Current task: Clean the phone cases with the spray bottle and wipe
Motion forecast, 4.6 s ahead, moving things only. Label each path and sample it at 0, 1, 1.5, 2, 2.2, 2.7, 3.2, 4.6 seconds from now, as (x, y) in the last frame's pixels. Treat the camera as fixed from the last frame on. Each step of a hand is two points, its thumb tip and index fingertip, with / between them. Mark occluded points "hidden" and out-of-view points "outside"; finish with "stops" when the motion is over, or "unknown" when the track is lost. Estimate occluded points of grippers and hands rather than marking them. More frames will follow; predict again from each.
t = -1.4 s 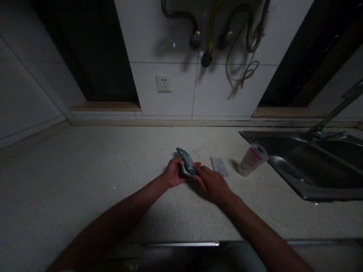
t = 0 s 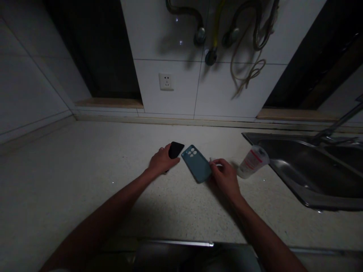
black smartphone: (174, 153) (174, 154) (173, 154) (171, 159) (172, 158) (166, 164) stops
light blue phone case: (196, 163) (194, 173) (198, 171) stops
left hand: (178, 158)/(172, 146) (178, 160)/(169, 151) (179, 159)/(168, 155) (177, 161)/(166, 155) (177, 157)/(168, 148) (198, 183)/(200, 176) (197, 181)/(200, 176) (204, 177)/(202, 159)
right hand: (210, 162)/(210, 164) (203, 175)/(201, 169) (206, 169)/(202, 168) (207, 168)/(203, 169) (208, 167)/(204, 166) (208, 168)/(205, 168) (209, 168)/(206, 168) (223, 160)/(222, 164)

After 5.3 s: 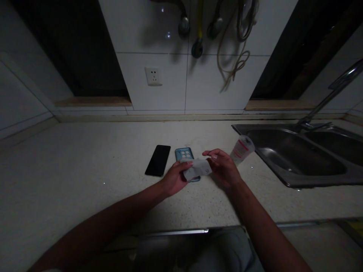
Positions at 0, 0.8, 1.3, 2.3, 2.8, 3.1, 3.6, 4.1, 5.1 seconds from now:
small grey wipe cloth: (197, 168) (191, 171) (186, 172) (192, 191) (191, 197) (191, 199) (191, 198) (198, 183) (198, 189)
translucent bottle with pink label: (242, 150) (242, 150) (237, 152) (215, 170) (213, 172) (213, 173) (215, 173) (232, 166) (224, 169)
left hand: (193, 163)/(196, 161) (188, 160)/(200, 160) (190, 163)/(192, 161) (209, 188)/(210, 182) (211, 196)/(209, 194) (205, 198)/(209, 195) (202, 199)/(210, 196) (205, 197)/(215, 193) (198, 167)/(211, 174)
right hand: (211, 157)/(211, 157) (250, 156)/(265, 156) (230, 153)/(231, 154) (216, 172)/(210, 169) (216, 170)/(213, 171) (213, 169)/(213, 172) (212, 170)/(213, 171) (241, 156)/(232, 158) (215, 170)/(214, 166)

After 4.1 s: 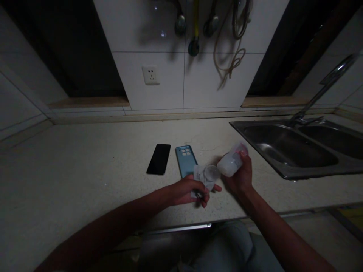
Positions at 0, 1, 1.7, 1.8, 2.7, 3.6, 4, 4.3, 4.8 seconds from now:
translucent bottle with pink label: (233, 161) (226, 164) (231, 161) (236, 158) (240, 159) (234, 161) (245, 148) (242, 142) (241, 142)
left hand: (208, 192)/(217, 187) (199, 164)/(212, 170) (196, 160)/(216, 174) (197, 161)/(215, 175) (196, 164)/(205, 165) (198, 166)/(207, 167) (200, 167)/(211, 170) (204, 171)/(213, 174) (199, 165)/(209, 165)
right hand: (241, 151)/(232, 153) (216, 165)/(216, 162) (224, 159)/(222, 157) (236, 154)/(230, 154) (238, 153)/(235, 157) (222, 160)/(223, 164) (235, 146)/(239, 148) (232, 143)/(238, 146) (215, 161)/(211, 158)

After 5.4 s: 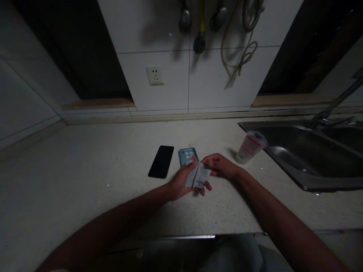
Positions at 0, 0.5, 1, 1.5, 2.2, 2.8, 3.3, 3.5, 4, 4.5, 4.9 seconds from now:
light blue phone case: (188, 158) (188, 158) (192, 166) (194, 178) (190, 171) (198, 181) (192, 174) (191, 170) (192, 173) stops
small grey wipe cloth: (198, 176) (211, 163) (217, 156) (216, 157) (217, 154) (190, 160) (190, 166) (189, 177) (199, 171) (191, 170) (185, 169)
left hand: (197, 160)/(209, 163) (203, 171)/(205, 157) (187, 164)/(181, 149) (190, 166)/(185, 151) (185, 154)/(197, 159) (186, 153)/(203, 160) (184, 153)/(202, 158) (181, 153)/(200, 158) (183, 153)/(198, 159) (184, 153)/(199, 158) (183, 154)/(200, 162)
right hand: (207, 164)/(199, 168) (220, 153)/(220, 157) (225, 147)/(222, 148) (223, 149)/(220, 149) (222, 150)/(219, 146) (196, 170)/(190, 167) (193, 183)/(184, 183) (192, 200)/(183, 199) (208, 187)/(195, 183) (187, 159)/(181, 159) (193, 178)/(184, 179)

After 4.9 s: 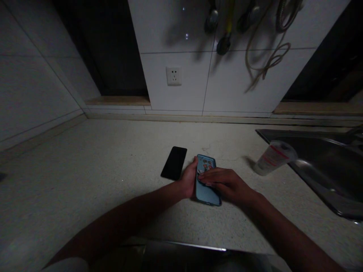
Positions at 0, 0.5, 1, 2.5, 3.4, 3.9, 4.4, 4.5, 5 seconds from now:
light blue phone case: (207, 181) (212, 181) (211, 184) (205, 184) (202, 192) (208, 194) (224, 192) (224, 194) (218, 195)
small grey wipe cloth: (201, 175) (237, 174) (235, 161) hidden hidden hidden hidden hidden (215, 163)
left hand: (197, 158)/(215, 168) (199, 159)/(215, 165) (209, 167)/(209, 168) (198, 158)/(215, 164) (200, 158)/(214, 159) (202, 158)/(215, 163) (210, 161)/(197, 146) (208, 160)/(198, 147) (193, 158)/(196, 150)
right hand: (209, 186)/(200, 185) (228, 161)/(225, 163) (233, 150)/(228, 150) (209, 223)/(187, 209) (213, 175)/(205, 162) (218, 147)/(214, 154) (214, 158)/(205, 165) (211, 160)/(208, 163) (212, 163)/(213, 159)

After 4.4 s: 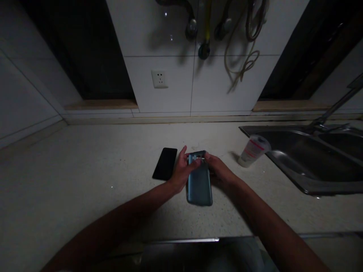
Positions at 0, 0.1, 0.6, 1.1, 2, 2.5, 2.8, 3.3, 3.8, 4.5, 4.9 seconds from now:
black smartphone: (165, 163) (165, 163) (165, 163) (167, 170) (185, 168) (191, 174) (188, 159) (186, 171) (183, 173) (185, 181) (180, 183)
light blue phone case: (199, 178) (201, 181) (203, 187) (206, 185) stops
small grey wipe cloth: hidden hidden (204, 160) (211, 156) (217, 161) (200, 149) (185, 163) (193, 175) hidden hidden (183, 168)
left hand: (199, 158)/(186, 146) (197, 157)/(187, 146) (183, 157)/(185, 149) (176, 161)/(166, 152) (177, 147)/(190, 153) (180, 148)/(201, 155) (178, 149)/(199, 156) (182, 150)/(199, 156) (181, 150)/(199, 152) stops
right hand: (202, 155)/(194, 162) (199, 157)/(197, 161) (202, 161)/(202, 157) (211, 157)/(212, 148) (214, 146)/(213, 151) (199, 158)/(198, 142) (178, 194)/(174, 168) (190, 197)/(192, 167) (172, 183)/(179, 156) (181, 169)/(186, 148) (190, 176)/(181, 161)

